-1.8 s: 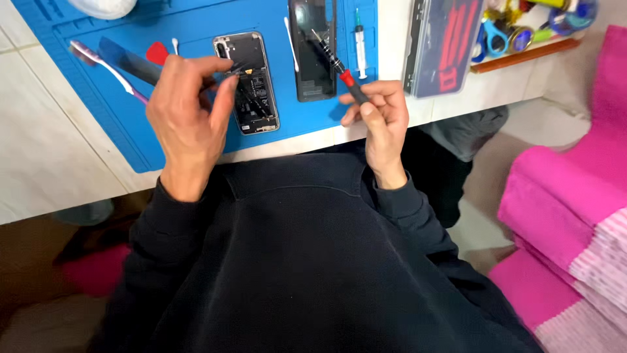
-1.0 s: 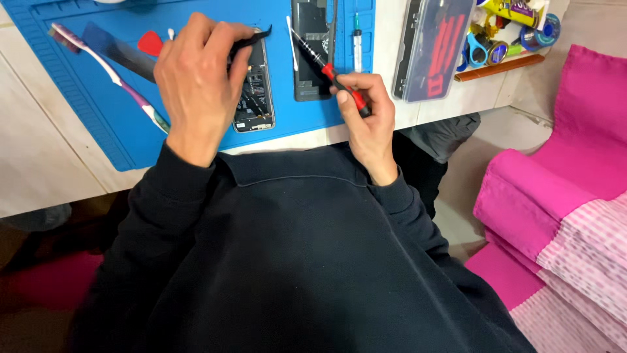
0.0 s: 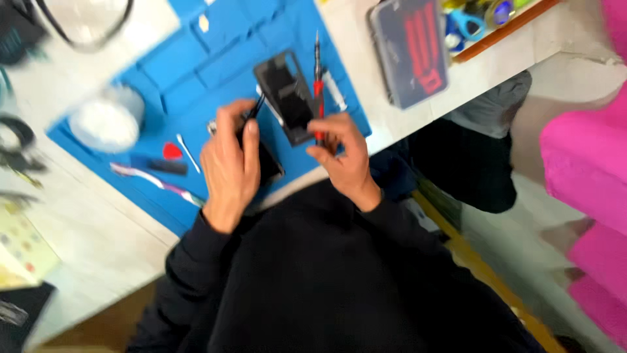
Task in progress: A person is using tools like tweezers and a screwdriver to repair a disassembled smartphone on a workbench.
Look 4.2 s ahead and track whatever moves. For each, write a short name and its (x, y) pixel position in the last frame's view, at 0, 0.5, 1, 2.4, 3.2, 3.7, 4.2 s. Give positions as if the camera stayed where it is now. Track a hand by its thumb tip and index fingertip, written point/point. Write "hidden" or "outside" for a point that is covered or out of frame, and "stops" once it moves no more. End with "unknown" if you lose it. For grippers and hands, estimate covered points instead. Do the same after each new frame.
red and black screwdriver: (318, 90) (300, 99) (309, 67) (294, 91) (302, 91) (325, 39) (317, 46)
black curved tweezers: (250, 116) (251, 121) (249, 113) (214, 142) (218, 141) (206, 139) (214, 130)
left hand: (249, 121)/(251, 103) (252, 129)/(256, 104) (249, 124)/(250, 97) (217, 150)/(217, 133) (227, 152)/(215, 133) (210, 145)/(206, 128) (215, 138)/(213, 121)
right hand: (307, 150)/(310, 124) (322, 144)/(314, 141) (332, 123)/(320, 121) (329, 130)/(316, 124) (335, 137)/(321, 128) (343, 96)/(339, 86) (335, 103)/(330, 88)

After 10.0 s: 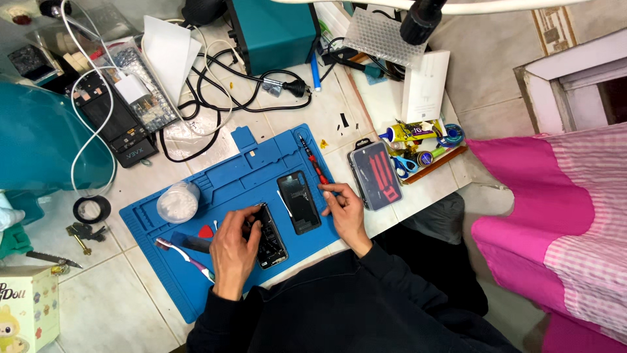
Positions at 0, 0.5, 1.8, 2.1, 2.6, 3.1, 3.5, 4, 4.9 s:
red and black screwdriver: (313, 161) (317, 165) (315, 170) (316, 172) (309, 189) (326, 182) (308, 184) (285, 199) (264, 203)
black curved tweezers: (251, 217) (253, 217) (255, 219) (255, 220) (259, 218) (262, 212) (264, 212) (257, 215) (268, 222)
left hand: (256, 223)/(257, 209) (257, 223)/(258, 209) (260, 225)/(261, 210) (260, 225)/(261, 211) (261, 223)/(264, 211) (263, 218)/(264, 201) (267, 219)/(266, 202) (260, 221)/(259, 205) (274, 225)/(276, 217)
right hand: (326, 196)/(323, 187) (331, 197)/(327, 192) (329, 197)/(325, 192) (332, 202)/(328, 197) (347, 204)/(341, 200) (335, 212)/(331, 193) (320, 218)/(317, 194) (302, 233)/(299, 208) (298, 239)/(290, 226)

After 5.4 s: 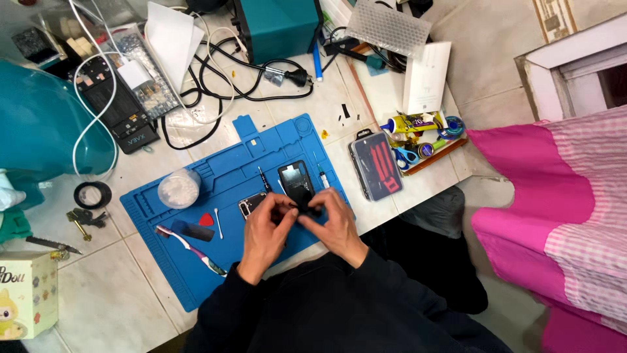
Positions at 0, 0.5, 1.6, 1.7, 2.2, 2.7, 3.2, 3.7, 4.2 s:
black curved tweezers: (305, 210) (309, 188) (318, 152) (318, 152) (317, 151) (319, 154) (313, 180) (300, 188) (315, 170)
left hand: (296, 213)/(293, 207) (299, 187)/(294, 181) (303, 208)/(304, 194) (303, 208)/(305, 194) (303, 207)/(304, 195) (294, 207)/(297, 196) (267, 204)/(262, 193) (278, 188)/(264, 193) (246, 198)/(243, 211)
right hand: (300, 218)/(310, 207) (309, 194)/(314, 188) (324, 164)/(327, 164) (324, 163)/(327, 163) (324, 162)/(326, 162) (329, 167)/(329, 167) (325, 193)/(327, 192) (313, 198)/(315, 195) (324, 183)/(327, 182)

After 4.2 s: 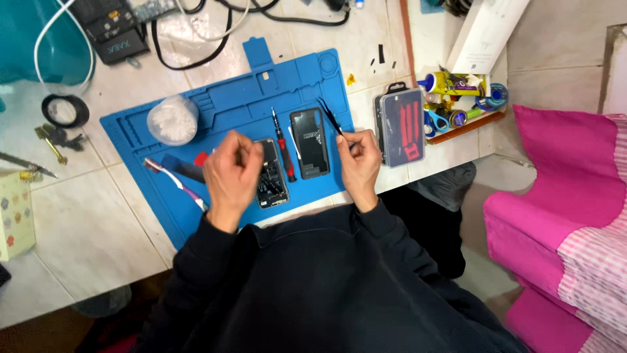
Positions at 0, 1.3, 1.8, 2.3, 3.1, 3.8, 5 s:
black curved tweezers: (333, 122) (339, 93) (331, 131) (330, 116) (329, 114) (326, 149) (329, 111)
left hand: (254, 145)/(250, 158) (291, 161)/(282, 173) (282, 155)/(274, 166) (277, 159)/(267, 168) (279, 158)/(270, 168) (310, 145)/(316, 139) (307, 166)/(311, 148)
right hand: (341, 139)/(344, 138) (345, 111)/(348, 111) (341, 149)/(344, 149) (337, 132)/(341, 134) (337, 130)/(340, 133) (334, 154)/(338, 156) (333, 124)/(337, 126)

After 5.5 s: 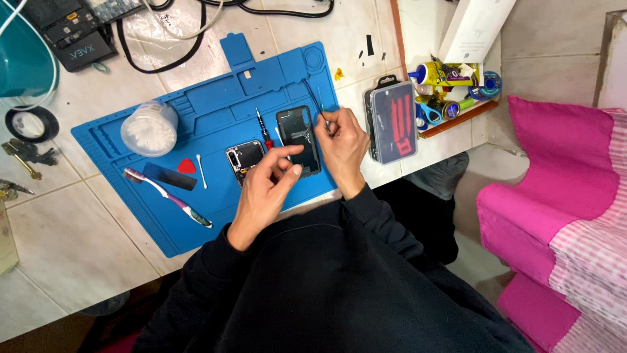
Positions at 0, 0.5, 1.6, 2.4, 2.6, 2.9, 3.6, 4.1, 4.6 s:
black curved tweezers: (316, 104) (316, 109) (301, 146) (306, 112) (305, 112) (306, 115) (298, 150) (317, 165) (271, 199)
left hand: (297, 169)/(300, 149) (296, 169)/(300, 153) (253, 154)/(252, 139) (255, 155)/(254, 139) (258, 153)/(259, 139) (259, 155)/(260, 141) (235, 173)/(234, 159) (237, 195)/(235, 180) (271, 202)/(276, 206)
right hand: (323, 117)/(326, 120) (323, 124)/(326, 127) (306, 152)/(308, 153) (313, 124)/(316, 124) (314, 125)/(316, 125) (314, 128)/(317, 128) (309, 159)/(309, 159) (319, 171)/(324, 172) (276, 213)/(287, 214)

